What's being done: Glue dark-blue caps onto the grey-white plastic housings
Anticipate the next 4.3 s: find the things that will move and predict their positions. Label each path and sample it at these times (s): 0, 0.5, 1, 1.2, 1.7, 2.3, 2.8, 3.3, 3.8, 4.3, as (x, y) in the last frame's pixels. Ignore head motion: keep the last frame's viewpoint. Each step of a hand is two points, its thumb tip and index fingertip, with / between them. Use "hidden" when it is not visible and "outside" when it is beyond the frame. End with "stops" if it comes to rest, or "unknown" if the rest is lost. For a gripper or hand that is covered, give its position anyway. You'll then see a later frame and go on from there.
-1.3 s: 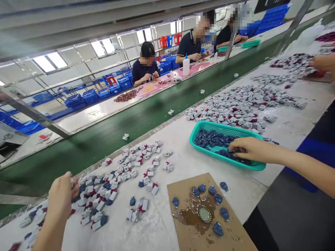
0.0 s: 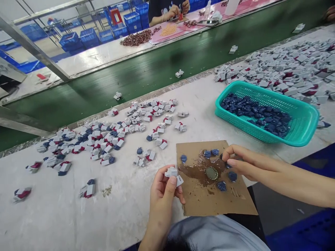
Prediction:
grey-white plastic housing: (173, 176) (178, 175) (191, 176) (191, 177) (191, 176) (192, 176) (191, 176) (174, 181) (173, 179) (187, 184)
dark-blue cap: (219, 171) (211, 173) (212, 173) (211, 174) (212, 173) (214, 154) stops
dark-blue cap: hidden hidden hidden hidden hidden hidden hidden hidden (267, 121) (210, 173)
left hand: (175, 174)/(175, 169) (180, 176)/(177, 168) (192, 179)/(189, 169) (192, 179)/(189, 170) (192, 179)/(189, 170) (191, 179)/(189, 170) (191, 179)/(188, 170) (174, 182)/(167, 174) (176, 179)/(169, 171) (191, 184)/(187, 173)

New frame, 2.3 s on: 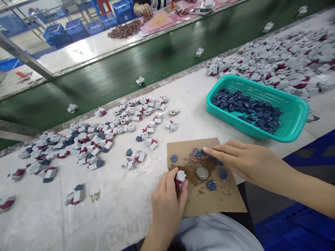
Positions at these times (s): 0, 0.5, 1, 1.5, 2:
grey-white plastic housing: (181, 178) (180, 177) (161, 183) (162, 181) (176, 187)
dark-blue cap: hidden hidden hidden (256, 118) (201, 172)
left hand: (181, 180)/(180, 170) (181, 180)/(178, 170) (163, 184)/(157, 176) (165, 182)/(160, 173) (177, 188)/(177, 175)
right hand: (225, 158)/(203, 151) (240, 111)/(243, 105) (240, 111)/(239, 107) (252, 119)/(243, 117) (205, 173)/(205, 182)

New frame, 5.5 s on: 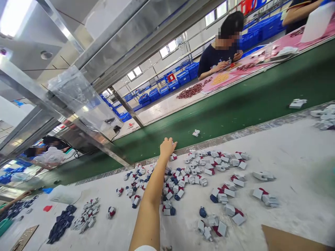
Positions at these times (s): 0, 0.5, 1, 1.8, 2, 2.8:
grey-white plastic housing: (196, 132) (192, 134) (213, 131) (236, 135) (243, 156) outside
left hand: (175, 144)/(172, 141) (196, 138)/(192, 134) (217, 135)/(214, 130) (244, 139)/(239, 132) (240, 155)/(241, 153) outside

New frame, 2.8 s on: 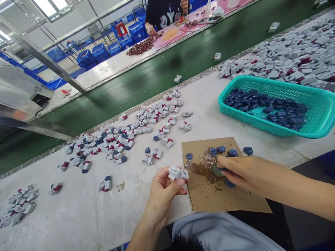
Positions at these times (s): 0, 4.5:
grey-white plastic housing: (178, 78) (131, 145)
left hand: (188, 179)/(181, 171) (133, 146)/(128, 145)
right hand: (224, 169)/(224, 174) (276, 106)/(275, 118)

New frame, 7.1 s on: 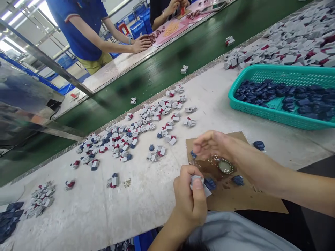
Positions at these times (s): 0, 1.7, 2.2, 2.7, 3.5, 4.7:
grey-white plastic housing: (199, 185) hidden (125, 178) stops
dark-blue cap: (210, 184) hidden (129, 180) stops
grey-white plastic housing: (133, 100) (118, 116) (130, 126) (180, 164) (200, 179) (223, 195)
dark-blue cap: hidden hidden hidden (228, 163) (225, 166) (229, 193)
left hand: (197, 177)/(204, 181) (116, 107)/(112, 106) (130, 114)/(131, 124) (187, 165)/(180, 163) (216, 182)/(203, 178) (210, 179)/(219, 187)

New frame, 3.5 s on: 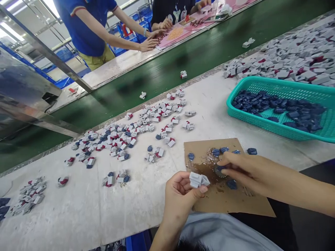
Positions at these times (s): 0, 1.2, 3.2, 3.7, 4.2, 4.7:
grey-white plastic housing: (198, 181) (221, 196) hidden hidden (133, 172) (133, 172)
dark-blue cap: (221, 169) (223, 196) hidden hidden (135, 165) (135, 165)
grey-white plastic housing: (143, 96) (143, 96) (146, 132) (158, 149) (179, 166) (192, 169)
dark-blue cap: hidden hidden hidden (281, 113) (245, 155) (224, 170)
left hand: (212, 185)/(200, 180) (207, 181)/(215, 189) (151, 132)/(143, 135) (160, 151)/(151, 149) (181, 165)/(177, 162) (197, 170)/(193, 163)
right hand: (220, 171)/(227, 176) (197, 137)/(185, 156) (271, 107)/(254, 122) (281, 105)/(261, 113) (238, 154)/(241, 160) (225, 168)/(224, 169)

